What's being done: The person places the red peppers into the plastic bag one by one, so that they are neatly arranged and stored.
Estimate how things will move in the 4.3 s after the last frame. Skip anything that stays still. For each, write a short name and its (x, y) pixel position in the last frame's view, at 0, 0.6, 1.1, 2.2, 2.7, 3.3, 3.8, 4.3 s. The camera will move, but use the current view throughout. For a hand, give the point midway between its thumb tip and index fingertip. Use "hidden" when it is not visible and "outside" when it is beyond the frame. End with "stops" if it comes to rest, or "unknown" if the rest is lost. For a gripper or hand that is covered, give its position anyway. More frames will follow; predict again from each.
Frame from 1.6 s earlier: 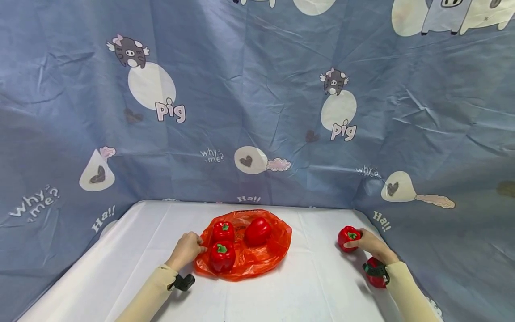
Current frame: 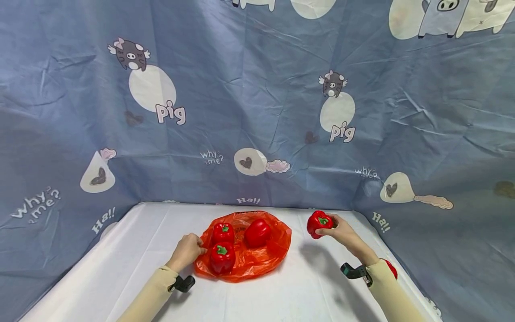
red bell pepper: (319, 224) (281, 227) (256, 239) (248, 251) stops
right hand: (314, 223) (275, 227) (250, 239) (242, 250) (244, 249) (253, 245) (261, 246) (288, 258)

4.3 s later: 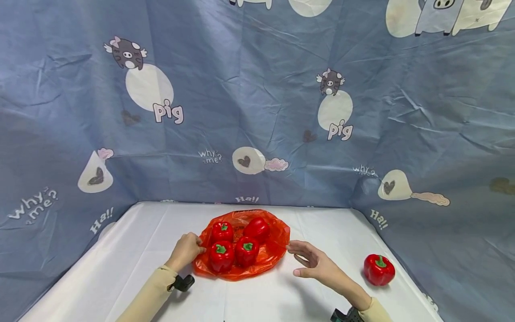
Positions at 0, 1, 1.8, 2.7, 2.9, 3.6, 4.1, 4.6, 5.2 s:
red bell pepper: (379, 270) (379, 270) (379, 270) (378, 270) (377, 268) (363, 254) (332, 239) (303, 232) (274, 231)
right hand: (286, 256) (366, 245) (383, 258) (374, 267) (372, 265) (358, 250) (325, 237) (296, 231) (266, 229)

